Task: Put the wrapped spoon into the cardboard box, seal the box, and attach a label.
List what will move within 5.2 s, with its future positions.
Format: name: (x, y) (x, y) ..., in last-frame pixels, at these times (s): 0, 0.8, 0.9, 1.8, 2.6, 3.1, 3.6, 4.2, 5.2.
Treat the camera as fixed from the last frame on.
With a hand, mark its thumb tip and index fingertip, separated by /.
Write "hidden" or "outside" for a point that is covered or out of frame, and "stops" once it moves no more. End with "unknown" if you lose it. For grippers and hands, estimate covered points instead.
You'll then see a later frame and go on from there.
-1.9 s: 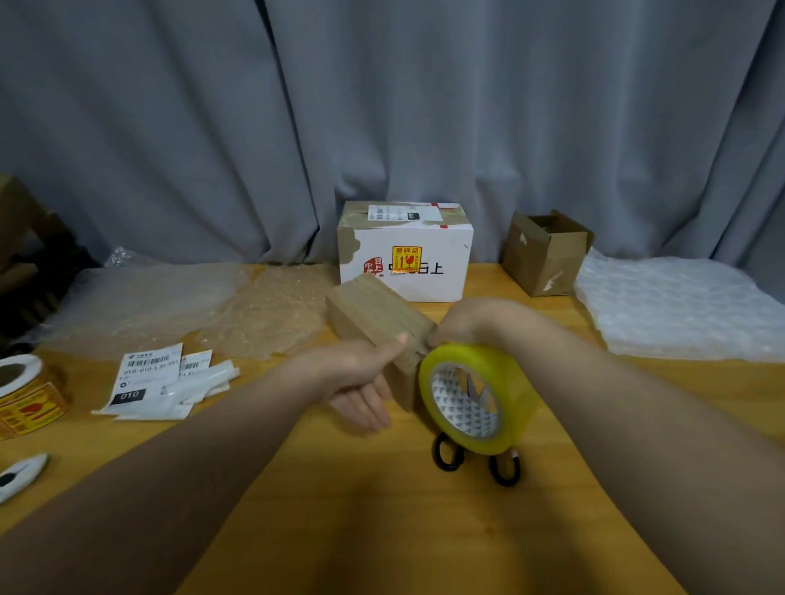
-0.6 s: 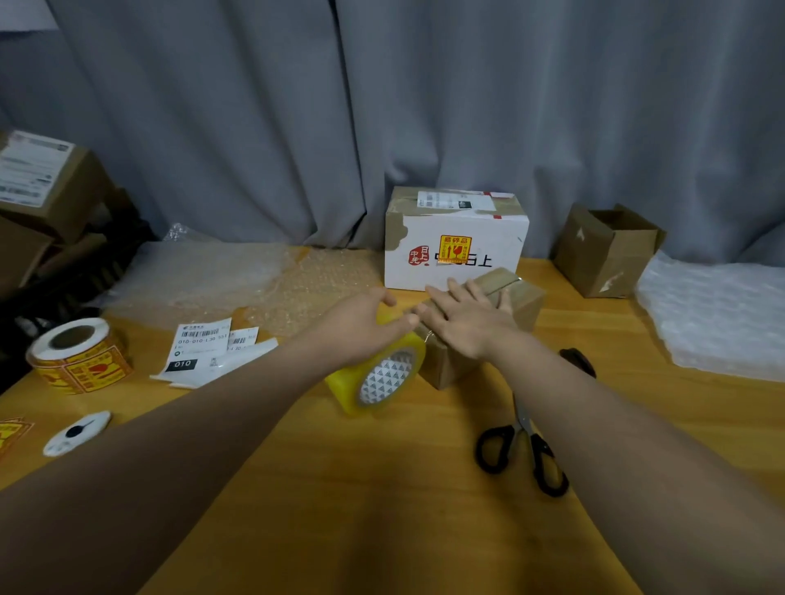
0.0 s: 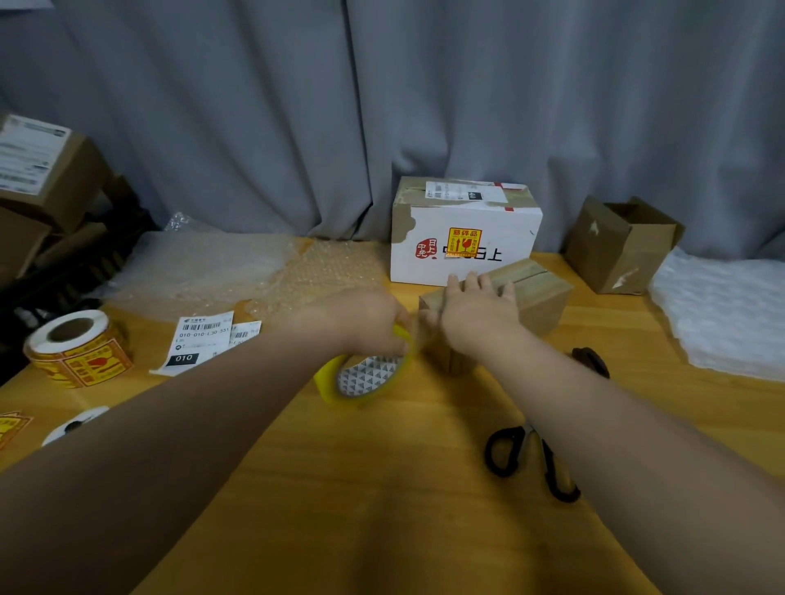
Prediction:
yellow packing tape roll: (362, 366) (373, 364) (370, 365) (367, 362) (363, 361) (360, 364) (344, 374) (365, 402) (370, 410)
black-handled scissors: (530, 439) (530, 439) (530, 439) (519, 431) (468, 371) (464, 370) (458, 381) (463, 404) (463, 404)
left hand: (412, 342)/(414, 319) (422, 332)/(410, 312) (420, 331)/(408, 309) (413, 311)/(396, 310) (405, 325)/(391, 324) (402, 325)/(388, 325) (396, 318)/(388, 323) (399, 322)/(397, 330) (392, 324)/(383, 352)
right hand: (423, 304)/(453, 267) (425, 297)/(451, 271) (430, 290)/(449, 266) (484, 423)/(492, 429) (437, 367)/(442, 379) (439, 359)/(452, 387) (450, 428)/(471, 367) (400, 336)/(406, 342) (404, 328)/(413, 341)

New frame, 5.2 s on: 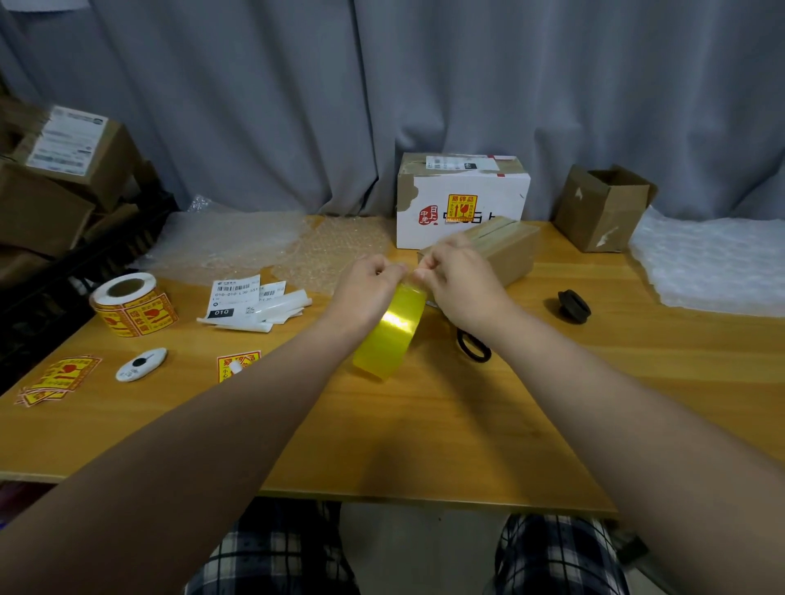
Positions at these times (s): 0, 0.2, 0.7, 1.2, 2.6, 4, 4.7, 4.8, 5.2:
long brown cardboard box: (493, 254) (493, 254) (493, 254) (491, 256) (436, 278) (450, 277) stops
yellow packing tape roll: (390, 329) (405, 330) (516, 343) (594, 363) (618, 352) stops
yellow and red fragile sticker: (238, 366) (238, 366) (238, 366) (238, 366) (238, 366) (244, 378) (326, 332) (326, 326) (407, 322)
left hand: (405, 261)/(399, 282) (430, 287)/(414, 252) (446, 263)/(455, 254) (472, 265)/(452, 236) (408, 249)/(391, 246) (277, 363)/(250, 321) (340, 327)/(342, 305) (344, 319)/(348, 296) (397, 320)/(404, 303)
right hand: (415, 264)/(423, 275) (430, 263)/(451, 281) (522, 306)/(515, 314) (563, 290)/(575, 267) (464, 247)/(472, 239) (333, 338)/(326, 335) (352, 330)/(350, 320) (357, 303)/(356, 320) (410, 302)/(403, 315)

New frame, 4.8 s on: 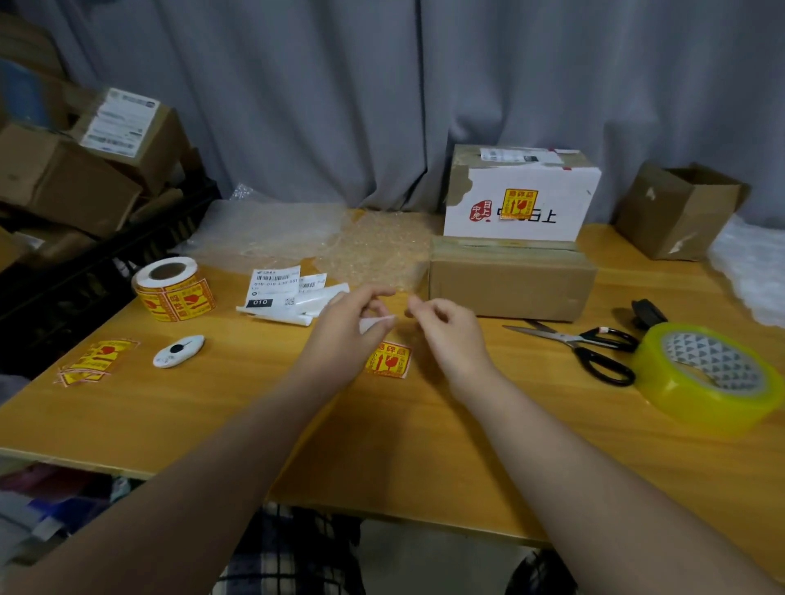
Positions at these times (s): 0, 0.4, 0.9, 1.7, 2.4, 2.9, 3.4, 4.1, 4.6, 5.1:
yellow and red fragile sticker: (375, 324) (469, 325) (510, 313) (498, 292) (491, 291) (512, 298) (504, 305) (495, 322) (509, 308) (502, 295)
small white sticker backing: hidden hidden hidden hidden (484, 300) (462, 301) (389, 298) (374, 312) stops
left hand: (394, 317)/(400, 292) (455, 322)/(465, 303) (487, 302)/(490, 307) (480, 306)/(486, 308) (477, 306)/(490, 307) (436, 298)/(451, 296) (382, 285)/(379, 288) (491, 327)/(483, 315) (498, 296)/(492, 300) (488, 280)/(479, 284)
right hand: (408, 300)/(404, 319) (468, 303)/(459, 316) (495, 298)/(497, 275) (497, 298)/(497, 289) (484, 312)/(479, 296) (521, 289)/(514, 291) (514, 294)/(503, 298) (500, 315)/(489, 330) (513, 308)/(514, 313) (507, 282)/(511, 300)

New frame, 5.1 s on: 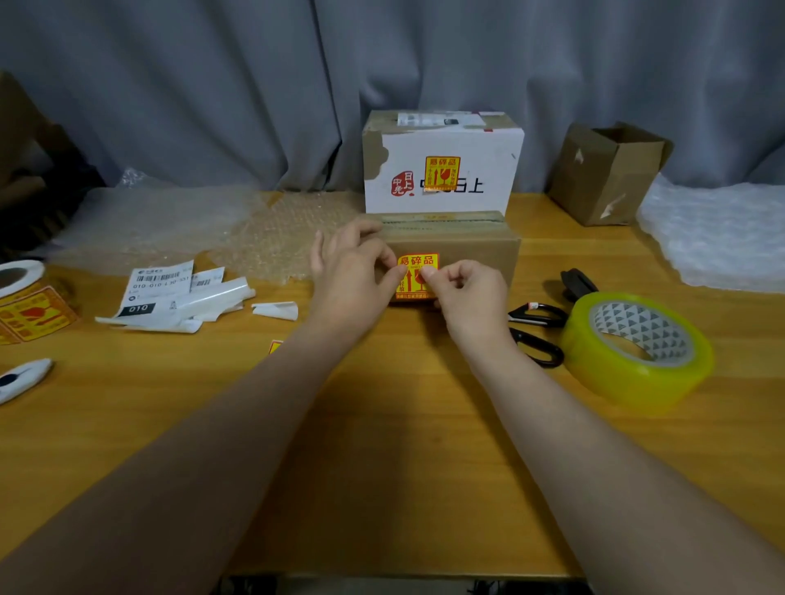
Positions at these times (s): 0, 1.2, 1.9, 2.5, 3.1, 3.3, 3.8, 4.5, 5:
long brown cardboard box: (435, 252) (421, 252) (418, 253) (419, 253) (417, 256) (416, 259) (426, 273) stops
yellow and red fragile sticker: (416, 277) (419, 278) (417, 280) (419, 277) (414, 279) (413, 283) (400, 297) stops
white printed shipping label: (156, 290) (156, 290) (156, 290) (156, 290) (156, 290) (156, 290) (156, 290) (164, 293) (269, 201)
left hand: (401, 261)/(392, 266) (403, 262)/(394, 270) (400, 259)/(393, 233) (409, 281)/(386, 241) (416, 256)/(397, 232) (405, 251)/(398, 229) (297, 259)/(297, 227) (159, 318)/(164, 321) (268, 275)/(254, 285)
right hand: (424, 262)/(430, 281) (419, 252)/(448, 212) (427, 255)/(434, 224) (419, 291)/(437, 232) (399, 272)/(433, 235) (400, 267)/(431, 240) (366, 280)/(397, 209) (221, 317)/(199, 292) (252, 207)/(254, 210)

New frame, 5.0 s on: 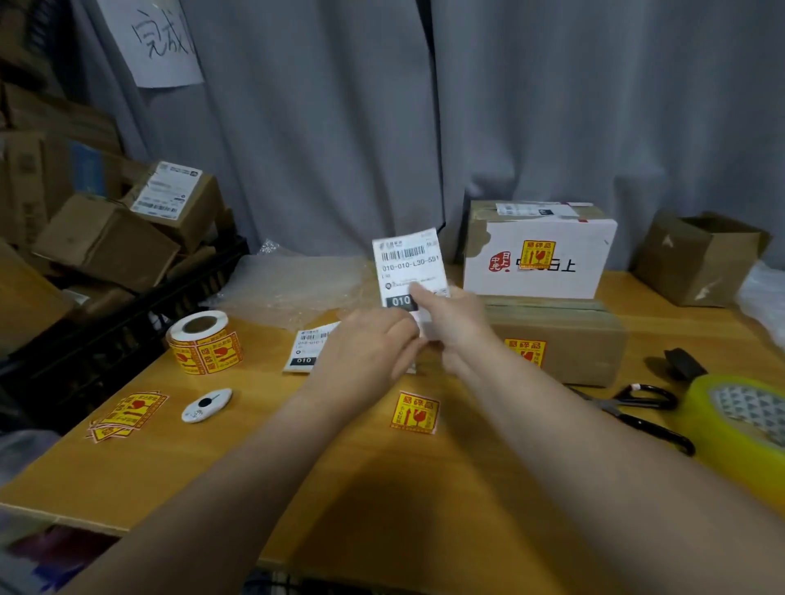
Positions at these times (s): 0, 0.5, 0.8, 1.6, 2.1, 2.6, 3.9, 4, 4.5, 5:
white printed shipping label: (412, 277) (497, 321) (515, 323) (489, 339) (484, 342) (484, 343) (477, 334) stops
left hand: (423, 337)/(405, 344) (461, 315)/(461, 321) (471, 315)/(474, 326) (488, 314)/(500, 312) (486, 317)/(495, 317) (487, 316)/(497, 318) (482, 303)/(482, 314) (479, 305)/(483, 320) (489, 315)/(486, 337) (489, 299)/(480, 316)
right hand: (407, 283)/(405, 284) (497, 306)/(504, 318) (526, 316)/(546, 306) (511, 308)/(495, 295) (503, 307)/(487, 298) (493, 319)/(482, 310) (505, 305)/(494, 313) (513, 301)/(492, 310) (491, 305)/(487, 322) (497, 305)/(480, 310)

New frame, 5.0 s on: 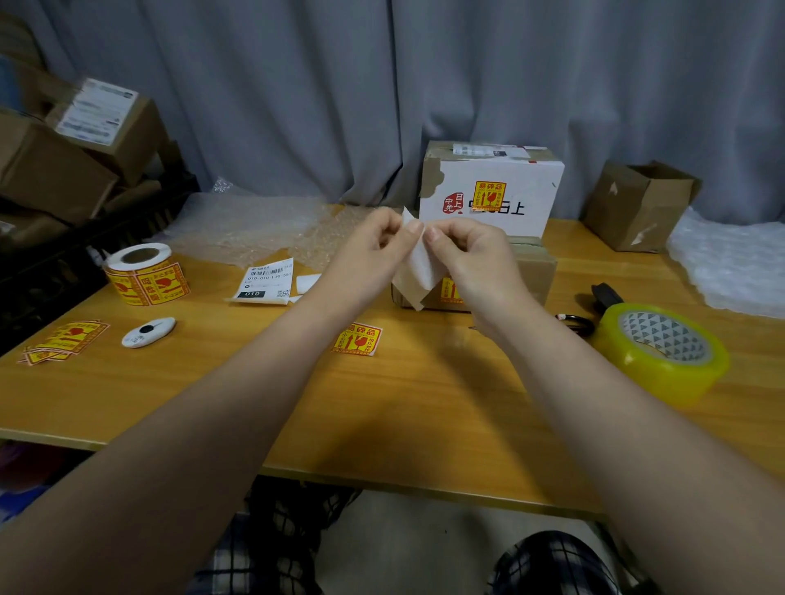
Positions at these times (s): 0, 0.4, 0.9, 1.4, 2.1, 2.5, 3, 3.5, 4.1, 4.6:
white printed shipping label: (418, 259) (428, 269) (434, 247) (448, 241) (453, 240) (472, 226) (450, 228) (437, 242) (450, 191) (481, 146)
large white label backing sheet: hidden hidden hidden (410, 238) (369, 254) (346, 251) (323, 251) (309, 274) (293, 301) (293, 301)
left hand: (418, 219)/(413, 239) (423, 232)/(424, 248) (420, 222)/(421, 240) (396, 215)/(400, 235) (336, 241)/(338, 251) (296, 264)/(300, 263) (319, 241)/(319, 243) (349, 245)/(341, 242) (472, 219)/(443, 193) (473, 162)/(475, 149)
right hand: (429, 228)/(412, 233) (422, 226)/(413, 229) (435, 208)/(430, 218) (477, 211)/(456, 235) (520, 202)/(496, 219) (548, 204)/(521, 216) (510, 197)/(487, 209) (486, 205)/(466, 220) (475, 174)/(440, 184) (528, 128)/(483, 154)

